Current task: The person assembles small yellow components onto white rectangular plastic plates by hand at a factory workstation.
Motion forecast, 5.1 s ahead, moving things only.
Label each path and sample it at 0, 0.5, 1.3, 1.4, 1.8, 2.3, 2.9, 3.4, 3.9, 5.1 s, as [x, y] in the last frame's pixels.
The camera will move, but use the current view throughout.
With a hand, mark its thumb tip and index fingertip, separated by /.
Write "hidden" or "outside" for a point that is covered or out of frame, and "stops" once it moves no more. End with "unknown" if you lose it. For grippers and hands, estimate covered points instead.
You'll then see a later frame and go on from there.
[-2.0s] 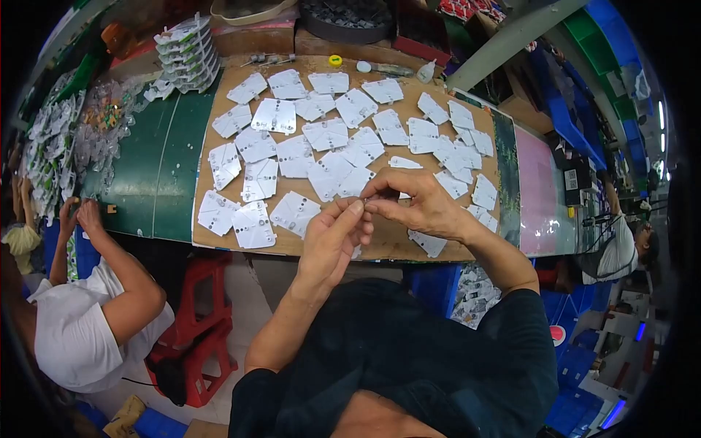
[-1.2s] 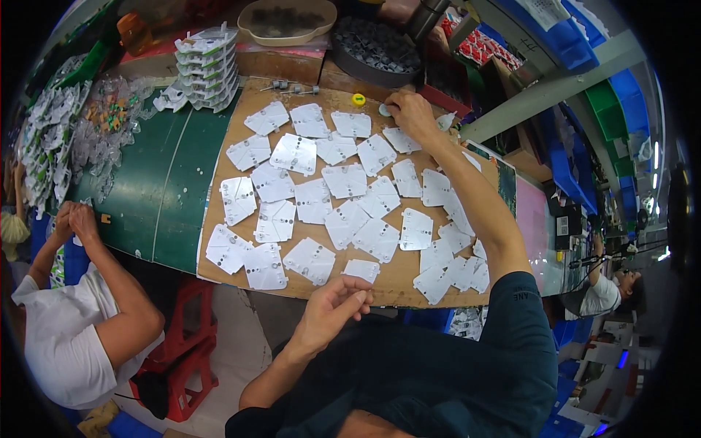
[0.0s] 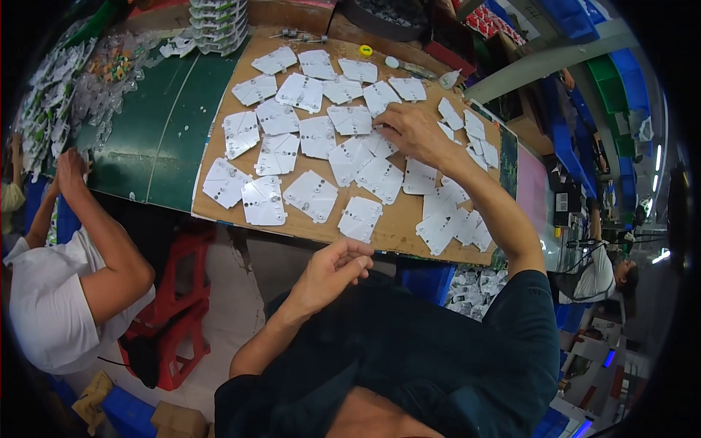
bunch of small metal springs: hidden hidden hidden hidden hidden outside [323, 109] [330, 133] [350, 139] [374, 142]
left hand: [363, 261]/[370, 252] [362, 257]/[368, 249] [342, 231]/[350, 222] [344, 232]/[352, 222] [347, 230]/[356, 221] [339, 212]/[349, 204] [305, 99]/[326, 91] [317, 115]/[330, 103] [330, 122]/[341, 107] [370, 137]/[371, 136]
right hand: [385, 131]/[380, 125] [351, 23]/[348, 21] outside outside outside outside [339, 117]/[319, 92] [369, 130]/[367, 120] [368, 127]/[358, 148] [394, 133]/[388, 145]

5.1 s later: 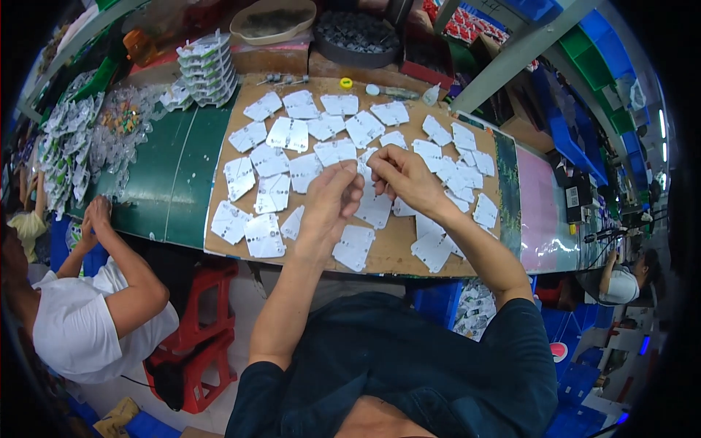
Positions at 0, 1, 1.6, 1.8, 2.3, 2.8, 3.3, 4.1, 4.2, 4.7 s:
bunch of small metal springs: [357, 171] hidden hidden hidden [352, 246] hidden hidden hidden hidden [337, 251]
left hand: [351, 166]/[355, 165] [354, 281]/[359, 277] [361, 289]/[365, 283] [353, 286]/[359, 283] [345, 244]/[354, 245] [349, 243]/[358, 226] [342, 288]/[350, 277] [358, 283]/[368, 273] [357, 280]/[367, 270] [328, 234]/[337, 213]
right hand: [374, 159]/[372, 171] [384, 86]/[384, 82] [359, 196]/[359, 188] [355, 204]/[356, 195] [361, 248]/[358, 235] [386, 96]/[386, 92] [379, 87]/[380, 84] [376, 215]/[377, 209] [374, 218]/[374, 211] [361, 257]/[361, 236]

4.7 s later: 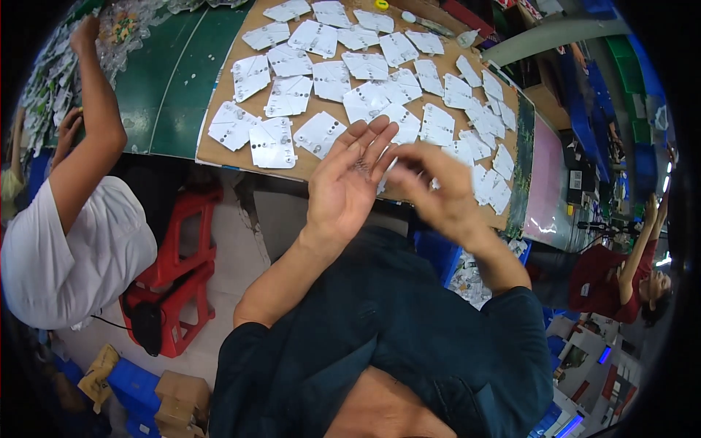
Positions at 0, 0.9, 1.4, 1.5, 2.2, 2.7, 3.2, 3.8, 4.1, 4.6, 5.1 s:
bunch of small metal springs: [363, 168] [397, 154] [398, 159] [399, 160] [404, 159] [399, 168] [396, 176] [399, 156] [397, 159] hidden hidden
left hand: [356, 146]/[367, 124] [386, 150]/[390, 144] [391, 152]/[393, 146] [392, 153]/[395, 149] [398, 152]/[400, 155] [398, 154]/[401, 169] [401, 156]/[404, 176] [397, 150]/[397, 164] [390, 151]/[391, 177] [385, 145]/[382, 168] [373, 200]/[378, 212]
right hand: [392, 176]/[397, 151] [412, 154]/[410, 146] [413, 149]/[407, 159] [415, 151]/[408, 155] [419, 146]/[408, 169] [422, 158]/[412, 160] [421, 168]/[419, 160] [412, 164]/[407, 153] [414, 167]/[408, 161] [425, 159]/[422, 146] [421, 15]/[422, 12]

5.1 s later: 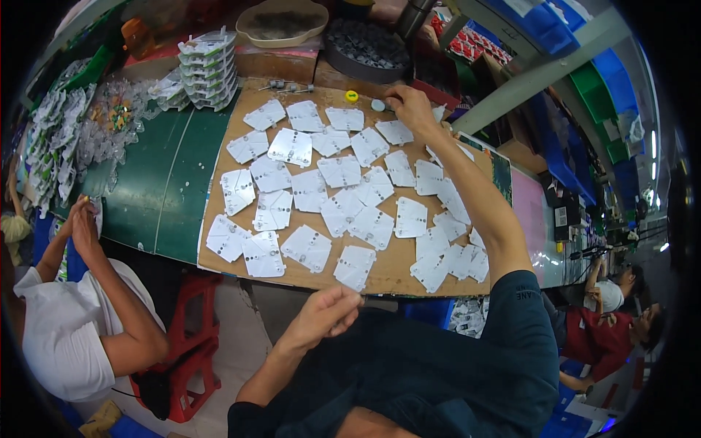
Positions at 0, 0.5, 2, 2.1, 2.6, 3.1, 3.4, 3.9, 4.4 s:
bunch of small metal springs: hidden hidden [384, 289] [386, 277] [370, 305] [377, 312] [383, 314] [386, 310] [373, 247]
left hand: [355, 297]/[361, 305] [380, 305]/[379, 309] [380, 283]/[382, 292] [381, 273]/[385, 282] [366, 293]/[379, 290] [374, 309]/[384, 301] [386, 315]/[393, 305] [388, 311]/[394, 300] [364, 232]/[384, 227]
right hand: [389, 98]/[389, 94] [382, 105]/[382, 102] [395, 291]/[393, 280] [401, 280]/[398, 269] [386, 104]/[385, 100] [389, 102]/[390, 99] [431, 161]/[431, 157] [426, 175]/[423, 169] [403, 225]/[399, 213]

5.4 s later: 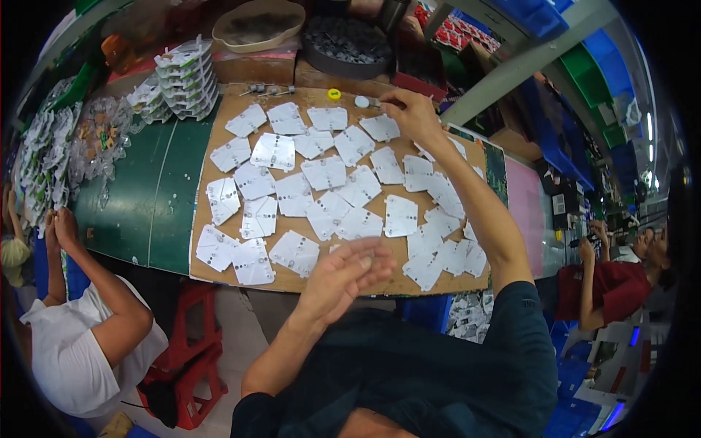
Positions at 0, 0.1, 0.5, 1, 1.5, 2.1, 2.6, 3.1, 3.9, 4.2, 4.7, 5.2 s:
bunch of small metal springs: [370, 266] [369, 274] [362, 295] hidden hidden hidden hidden hidden hidden hidden hidden hidden
white plastic plate: [426, 143] [426, 143] [426, 143] [426, 143] [426, 143] [426, 143] [424, 142] [412, 139] stops
white plastic plate: [454, 149] [454, 149] [454, 149] [454, 149] [454, 149] [454, 149] [454, 149] [451, 150] [439, 144] stops
white plastic plate: [441, 189] [441, 189] [441, 189] [441, 189] [441, 189] [441, 189] [441, 189] [441, 189] [441, 189] [441, 189] [437, 202] [459, 209]
left hand: [366, 259]/[376, 240] [364, 268]/[376, 251] [356, 293]/[368, 275] [379, 305]/[390, 294] [385, 303]/[395, 299] [383, 304]/[394, 301] [385, 306]/[397, 304] [385, 309]/[396, 307] [390, 312]/[399, 311] stops
right hand: [386, 106]/[384, 100] [374, 98]/[372, 93] [368, 100]/[366, 95] [444, 133]/[442, 128] [433, 141]/[430, 135] [434, 141]/[431, 136] [430, 158]/[429, 149] [456, 152]/[462, 143] [445, 170]/[457, 152] [444, 183]/[451, 168] [435, 202]/[437, 190] [457, 194]/[456, 183]

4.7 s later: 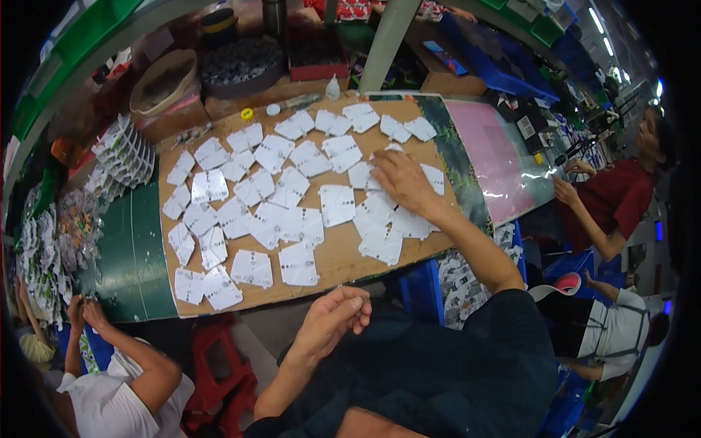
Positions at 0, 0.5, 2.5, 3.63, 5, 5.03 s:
white plastic plate: [394, 152] [394, 156] [414, 153] stops
white plastic plate: [365, 175] [368, 175] [368, 175] [368, 175] [357, 191] [356, 193]
white plastic plate: [381, 244] [381, 244] [380, 248] [340, 231] [346, 239] [346, 239]
white plastic plate: [411, 223] [411, 223] [410, 228] [381, 237] stops
left hand: [358, 301]/[367, 297] [358, 298]/[367, 292] [388, 262]/[386, 242] [347, 253]/[335, 227] [348, 251]/[352, 245] [343, 248]/[348, 241]
right hand: [376, 174]/[376, 162] [397, 159]/[394, 148] [406, 221]/[403, 203] [372, 202]/[373, 182] [367, 206]/[363, 188] [369, 207]/[364, 190]

